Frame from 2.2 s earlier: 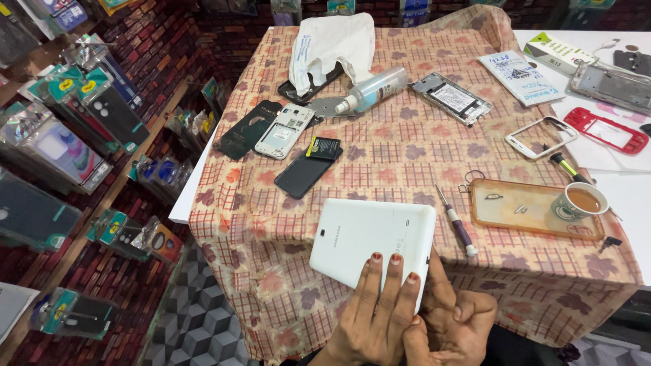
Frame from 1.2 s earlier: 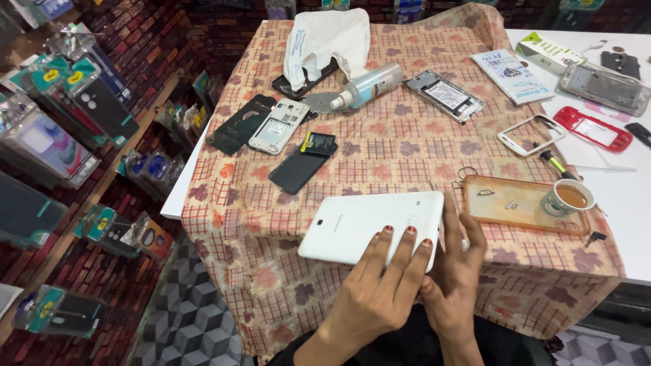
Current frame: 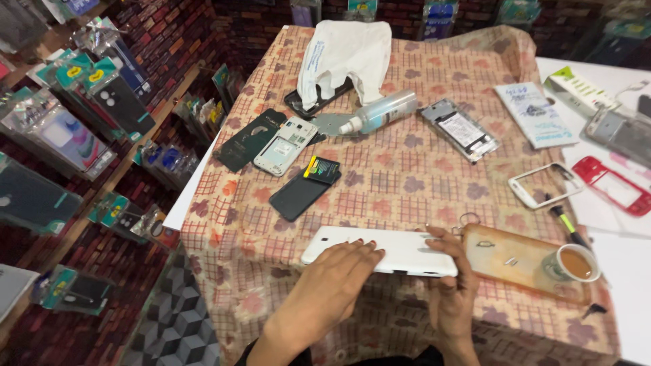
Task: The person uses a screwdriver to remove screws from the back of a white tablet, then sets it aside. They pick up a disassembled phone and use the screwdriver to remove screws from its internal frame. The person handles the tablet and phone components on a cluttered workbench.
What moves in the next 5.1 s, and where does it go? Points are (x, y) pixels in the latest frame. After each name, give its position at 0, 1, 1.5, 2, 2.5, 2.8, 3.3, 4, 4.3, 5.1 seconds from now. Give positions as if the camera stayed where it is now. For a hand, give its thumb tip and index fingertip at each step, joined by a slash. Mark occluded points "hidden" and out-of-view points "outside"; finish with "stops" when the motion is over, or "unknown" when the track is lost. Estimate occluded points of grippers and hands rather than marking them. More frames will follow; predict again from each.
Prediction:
white tablet: (380, 251) (359, 289) (362, 286) (365, 274) (355, 270) (356, 270) (353, 275) (338, 324) (343, 333) (368, 283)
left hand: (351, 288)/(378, 252) (379, 335)/(386, 308) (391, 344)/(401, 314) (391, 331)/(404, 298) (383, 321)/(386, 293) (380, 320)/(382, 293) (377, 323)/(380, 298) outside/(359, 331) outside/(366, 348) (385, 361)/(407, 338)
right hand: (449, 282)/(429, 244) (416, 357)/(423, 267) (422, 362)/(425, 265) (409, 330)/(419, 277) (390, 326)/(409, 279) (384, 325)/(405, 281) (379, 332)/(402, 287) outside outside (437, 358)/(454, 313)

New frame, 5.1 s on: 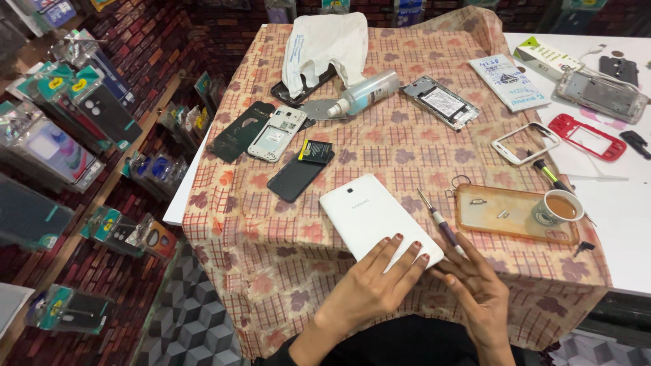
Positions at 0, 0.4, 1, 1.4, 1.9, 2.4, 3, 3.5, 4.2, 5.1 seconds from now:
white tablet: (379, 224) (370, 196) (327, 123) (311, 105) (315, 123) stops
purple-handled screwdriver: (444, 227) (421, 202) (406, 189) (403, 190) (396, 190) (398, 189) (402, 192) (406, 194) (413, 186) (447, 183)
white phone with back cover removed: (277, 133) (277, 133) (277, 133) (276, 131) (275, 128) (276, 123) (270, 128) (239, 111) (389, 185) (392, 192)
left hand: (405, 279)/(422, 254) (382, 240)/(388, 225) (297, 128)/(296, 128) (269, 111)/(268, 102) (275, 139)/(253, 94) (276, 144)/(256, 108) (273, 142)/(239, 108) (247, 129)/(210, 92) (375, 201)/(368, 147) (397, 201)/(368, 148)
right hand: (449, 276)/(459, 237) (425, 224)/(433, 202) (415, 200)/(412, 183) (413, 199)/(409, 183) (408, 201)/(404, 185) (412, 201)/(406, 185) (414, 203)/(408, 187) (418, 205)/(410, 187) (424, 194)/(421, 181) (448, 199)/(439, 188)

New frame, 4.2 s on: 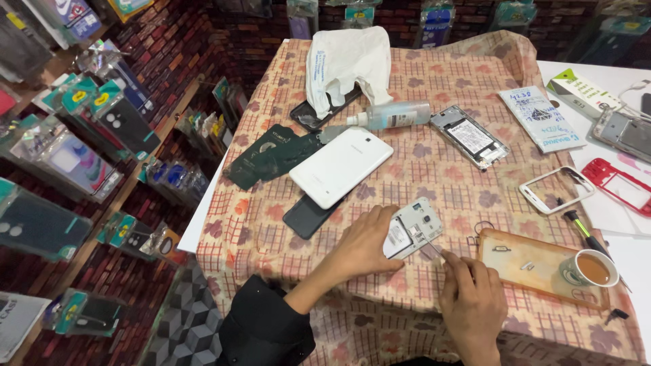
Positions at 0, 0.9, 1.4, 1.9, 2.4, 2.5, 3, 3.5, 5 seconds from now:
purple-handled screwdriver: (439, 256) (475, 250) (454, 259) (427, 250) (421, 247) (421, 249) (396, 253) (405, 254) (408, 250)
white phone with back cover removed: (409, 230) (416, 231) (404, 231) (400, 231) (400, 232) (399, 231) (397, 230) (394, 228) (391, 227)
left hand: (397, 264)/(392, 205) (421, 268)/(393, 210) (391, 277)/(388, 218) (386, 275)/(391, 236) (384, 275)/(388, 250) (384, 274)/(388, 247) (386, 275)/(390, 242) (373, 259)/(372, 251) (362, 261)/(362, 251)
right hand: (451, 267)/(448, 253) (475, 270)/(466, 257) (442, 270)/(440, 257) (413, 263)/(464, 239) (409, 262)/(443, 239) (408, 262)/(445, 239) (390, 264)/(405, 247) (403, 267)/(421, 249) (396, 259)/(427, 241)

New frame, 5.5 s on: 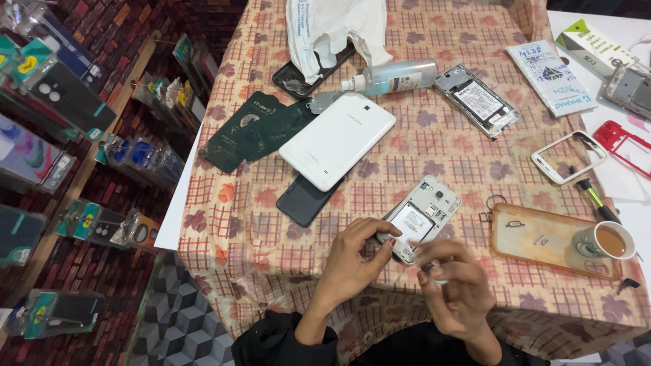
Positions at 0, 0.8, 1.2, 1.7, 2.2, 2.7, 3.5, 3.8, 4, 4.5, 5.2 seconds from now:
white tablet: (338, 140) (340, 141) (339, 143) (346, 170) (369, 164) (410, 152) (411, 150) (416, 154) (415, 154) (405, 151) (409, 158)
purple-handled screwdriver: (431, 268) (435, 254) (412, 199) (405, 226) stops
white phone with back cover removed: (421, 219) (411, 229) stops
left hand: (391, 245)/(395, 234) (330, 205)/(310, 149) (330, 198)/(312, 161) (377, 229)/(314, 214) (413, 237)/(346, 155) (442, 220)/(439, 131) (450, 212)/(442, 156) (457, 214)/(449, 162) (455, 218)/(450, 165) (449, 215)/(436, 165) (459, 195)/(468, 178)
right hand: (425, 275)/(437, 269) (432, 267)/(455, 253) (419, 223)/(423, 194) (360, 224)/(361, 159) (376, 206)/(367, 158) (435, 208)/(427, 136) (437, 209)/(434, 144) (442, 213)/(446, 149) (442, 213)/(450, 149) (441, 206)/(436, 143) (459, 221)/(464, 164)

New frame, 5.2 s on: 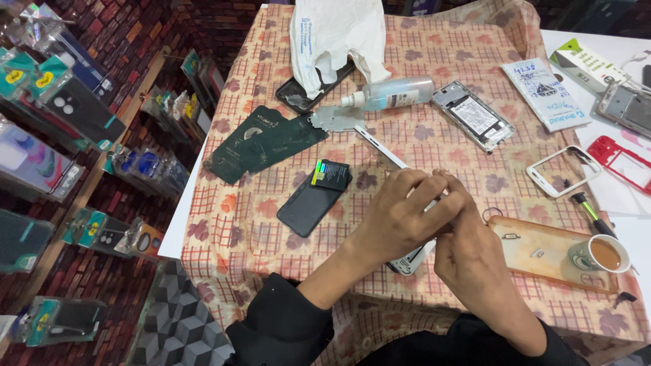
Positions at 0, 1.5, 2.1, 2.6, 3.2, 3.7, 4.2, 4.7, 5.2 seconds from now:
white tablet: (404, 173) (428, 171) (413, 164) (410, 159) (403, 160) (410, 141) (405, 139) (404, 139) (394, 143)
left hand: (451, 209)/(458, 193) (408, 193)/(416, 168) (400, 196)/(409, 159) (400, 192)/(407, 159) (395, 186)/(401, 164) (391, 178)/(397, 148) (378, 164)/(392, 145) (386, 162)/(395, 137) (382, 174)/(375, 167)
right hand: (452, 234)/(455, 180) (484, 180)/(460, 154) (454, 158)/(434, 125) (452, 162)/(419, 128) (447, 156)/(425, 140) (399, 162)/(453, 84) (396, 162)/(439, 83) (396, 163)/(437, 85) (378, 174)/(411, 87)

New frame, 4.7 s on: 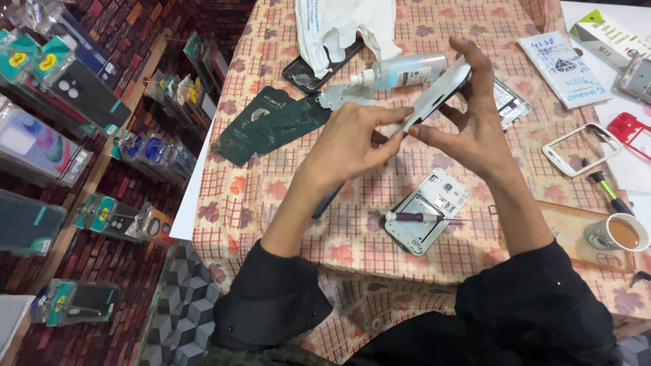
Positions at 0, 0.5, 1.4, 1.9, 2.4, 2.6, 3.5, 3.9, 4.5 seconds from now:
white tablet: (421, 110) (412, 114) (425, 111) (430, 105) (426, 121) (426, 119) (437, 113) stops
left hand: (402, 134)/(412, 108) (398, 147)/(391, 140) (411, 142)/(419, 122) (415, 141)/(425, 100) (378, 112)/(393, 92) (391, 122)/(406, 93) (421, 133)/(443, 103) (429, 138)/(438, 109) (431, 145)/(441, 105)
right hand: (413, 135)/(458, 51) (395, 146)/(431, 52) (420, 132)/(455, 49) (422, 124)/(460, 41) (428, 127)/(464, 46) (426, 127)/(463, 44) (434, 126)/(473, 43) (434, 127)/(475, 40) (433, 135)/(470, 36)

